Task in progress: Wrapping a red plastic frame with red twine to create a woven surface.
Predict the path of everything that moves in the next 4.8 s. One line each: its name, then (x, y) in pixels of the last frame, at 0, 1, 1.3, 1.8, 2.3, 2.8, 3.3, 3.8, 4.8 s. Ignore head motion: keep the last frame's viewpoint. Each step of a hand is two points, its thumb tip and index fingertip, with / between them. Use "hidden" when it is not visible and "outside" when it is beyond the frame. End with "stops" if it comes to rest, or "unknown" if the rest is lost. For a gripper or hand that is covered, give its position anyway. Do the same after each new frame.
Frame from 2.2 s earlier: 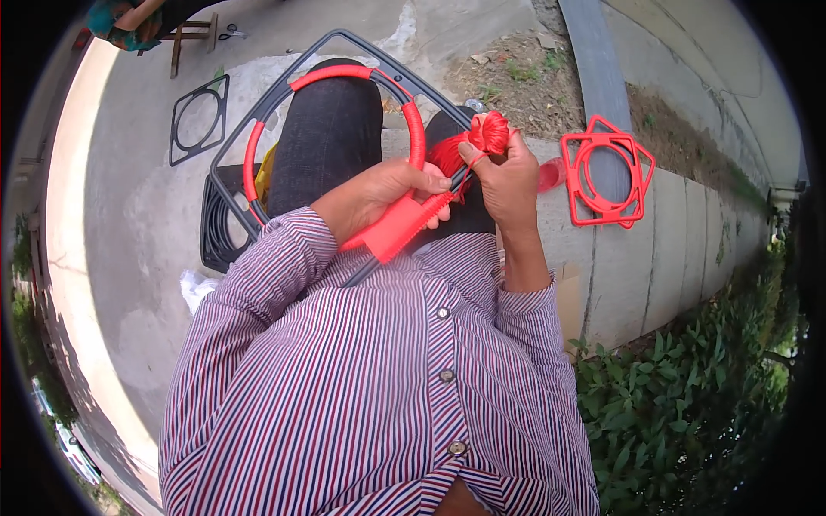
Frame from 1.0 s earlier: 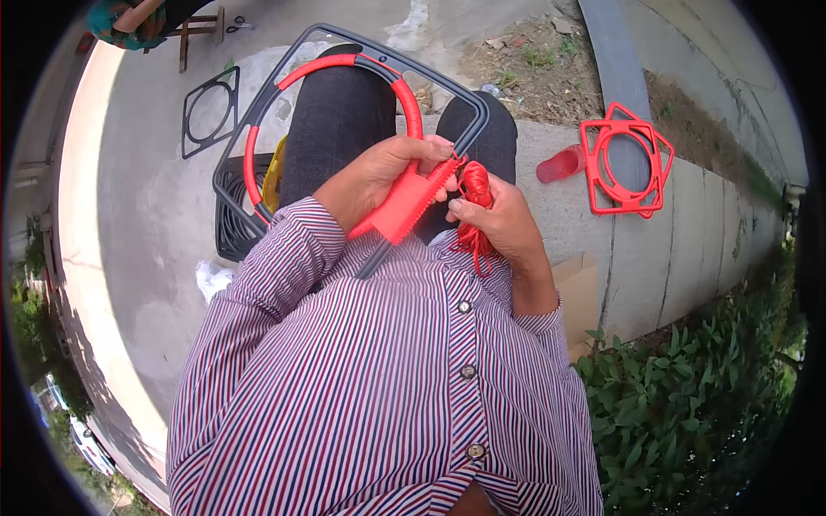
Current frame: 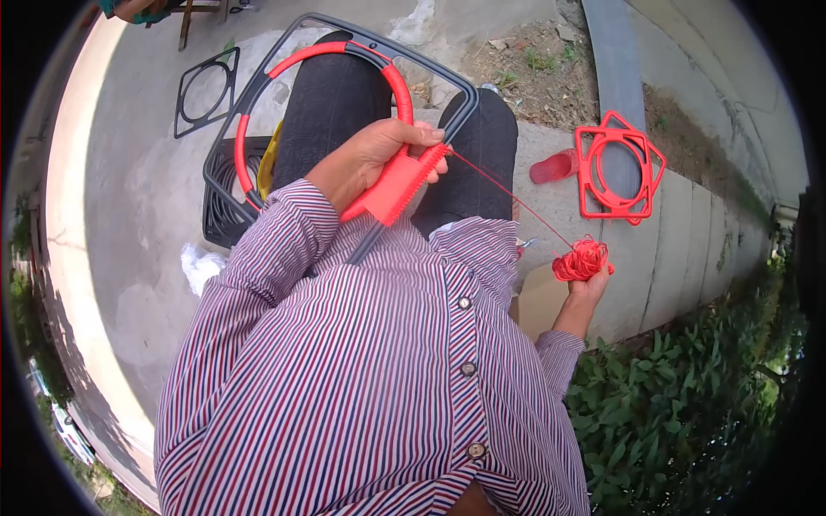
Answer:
black square frame with ring, partly wrapped in red: (333, 134) (353, 126) (354, 130) (352, 130) (351, 131) (342, 131) (347, 132) (363, 128) (338, 132)
bundle of red twine: (581, 262) (480, 114) (453, 104) (508, 161) (559, 222) (550, 231) (476, 236) (483, 136) (533, 301)
left hand: (441, 134)/(439, 137) (436, 122)/(454, 128) (428, 122)/(446, 126) (439, 131)/(455, 148) (456, 151)/(454, 158) (449, 137)/(443, 140) (452, 141)/(447, 145) (466, 159)/(464, 165) (445, 117)/(440, 126)
right hand: (600, 245)/(593, 241) (489, 134)/(498, 112) (513, 124)/(510, 113) (528, 190)/(535, 175) (556, 206)/(561, 194) (553, 213)/(557, 207) (486, 236)/(476, 190) (487, 143)/(504, 84) (553, 275)/(539, 280)

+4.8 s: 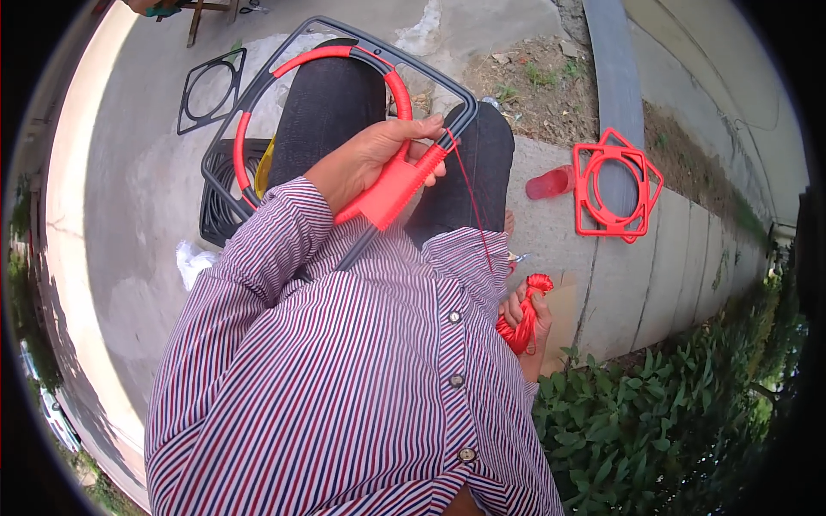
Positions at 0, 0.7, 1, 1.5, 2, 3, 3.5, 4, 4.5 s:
black square frame with ring, partly wrapped in red: (333, 139) (341, 136) (345, 135) (347, 134) (342, 136) (333, 137) (359, 136) stops
bundle of red twine: (523, 316) (531, 179) (469, 160) (455, 121) (573, 243) (536, 254) (471, 165) (498, 140) (483, 244)
left hand: (438, 129)/(434, 138) (423, 130)/(427, 127) (424, 129)/(432, 113) (429, 115)/(455, 134) (450, 162)/(450, 168) (431, 141)/(429, 148) (456, 167)/(456, 172) (462, 172)/(461, 177) (464, 172)/(463, 176)
right hand: (544, 290)/(530, 295) (557, 164)/(540, 141) (463, 121)/(465, 119) (483, 171)/(492, 154) (590, 219)/(590, 195) (562, 251)/(553, 222) (475, 157)/(497, 103) (494, 143)/(515, 122) (490, 251)/(494, 210)

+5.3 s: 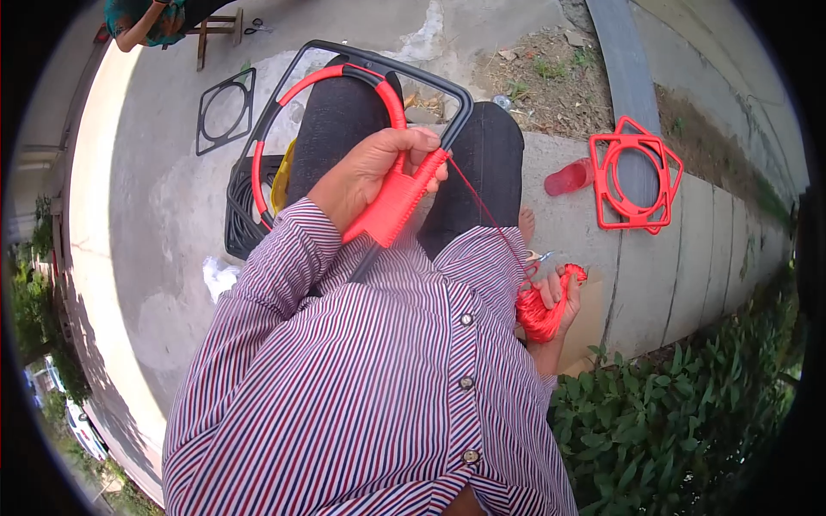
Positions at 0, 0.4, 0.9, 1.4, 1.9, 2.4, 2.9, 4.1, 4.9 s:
black square frame with ring, partly wrapped in red: (343, 155) (350, 154) (355, 149) (352, 152) (360, 151) (345, 154) (356, 151) (344, 151) (355, 149)
bundle of red twine: (546, 304) (555, 205) (494, 126) (541, 193) (483, 238) (641, 284) (502, 255) (595, 286) (499, 131)
left hand: (436, 143)/(437, 147) (445, 157)/(449, 157) (430, 138)/(446, 128) (432, 139)/(456, 146) (456, 179)/(466, 170) (442, 137)/(456, 162) (453, 150)/(459, 168) (441, 132)/(453, 146) (423, 126)/(428, 116)
right hand: (576, 273)/(566, 272) (575, 188)/(572, 167) (494, 152)/(516, 122) (577, 223)/(575, 190) (483, 216)/(495, 196) (665, 271)/(663, 261) (522, 262)/(516, 221) (622, 286)/(609, 269) (486, 145)/(480, 133)

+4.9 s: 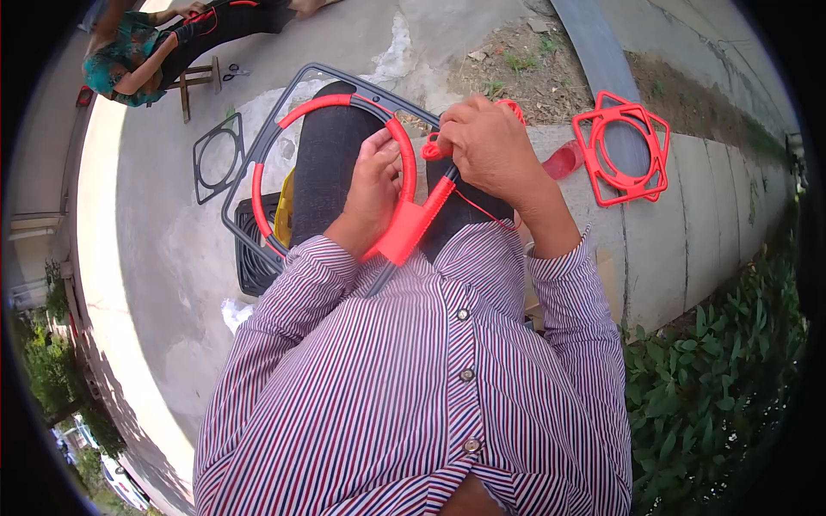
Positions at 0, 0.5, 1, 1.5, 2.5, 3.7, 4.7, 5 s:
bundle of red twine: (471, 132) (426, 136) (631, 255) (509, 233) (461, 155) (591, 250) (505, 249) (539, 259)
left hand: (399, 142)/(404, 131) (416, 141)/(449, 149) (426, 159)/(441, 171) (428, 159)/(442, 163) (437, 161)/(456, 181) (420, 147)/(440, 168) (400, 135)/(440, 149) (396, 120)/(436, 134)
right hand: (462, 147)/(453, 137) (467, 185)/(479, 162) (654, 228)/(648, 223) (481, 234)/(487, 223) (450, 156)/(450, 112) (605, 215)/(600, 214) (485, 248)/(503, 242) (540, 237)/(545, 234)

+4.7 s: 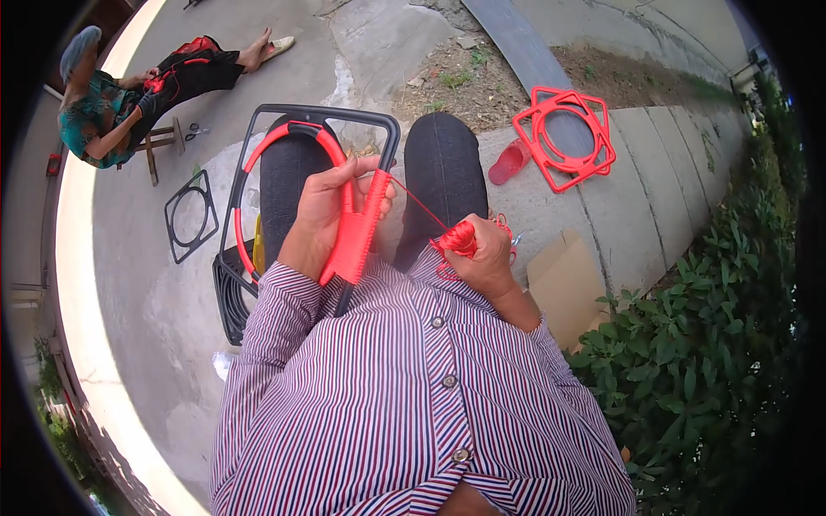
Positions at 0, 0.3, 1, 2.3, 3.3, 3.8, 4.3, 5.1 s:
black square frame with ring, partly wrapped in red: (305, 204) (297, 203) (315, 166) (309, 149) (303, 166) (304, 169) stops
bundle of red twine: (465, 241) (499, 243) (492, 149) (446, 164) (508, 189) (494, 230) (487, 247) (478, 243)
left hand: (349, 154)/(386, 160) (343, 142)/(380, 148) (367, 113)/(393, 113) (370, 135)/(391, 135) (366, 114)/(380, 114) (372, 114)/(386, 111) (383, 111)/(398, 111) (381, 114)/(395, 114)
right hand: (446, 245)/(461, 235) (495, 223)/(499, 219) (487, 128)/(491, 125) (437, 149)/(443, 145) (519, 153)/(517, 150) (507, 197)/(505, 193) (499, 217)/(499, 215) (490, 215)/(489, 212)

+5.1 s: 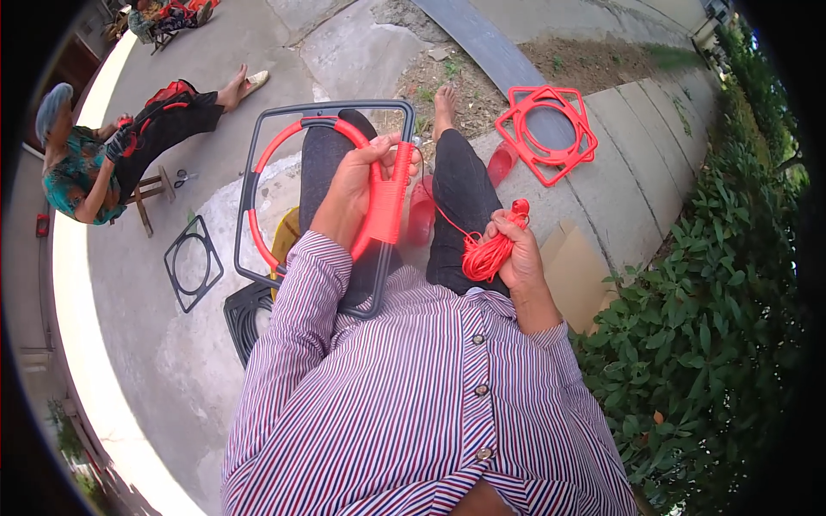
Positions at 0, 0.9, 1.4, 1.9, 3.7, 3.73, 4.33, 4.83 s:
black square frame with ring, partly wrapped in red: (323, 200) (399, 99) (444, 188) (446, 202) stops
bundle of red twine: (493, 246) (557, 245) (580, 268) (664, 290) (551, 278) (555, 271) (429, 152) (494, 170)
left hand: (385, 138)/(397, 137) (510, 155)/(508, 153) (472, 176)/(473, 182) (460, 183)/(450, 168) (457, 180)/(455, 186) (456, 181)/(454, 187) (441, 156)/(448, 145) (447, 172)/(443, 151)
right hand: (499, 219)/(498, 216) (572, 213)/(572, 212) (594, 239)/(595, 234) (732, 255)/(707, 248) (577, 252)/(559, 254) (578, 246)/(559, 246) (510, 166)/(494, 165) (505, 182)/(512, 170)

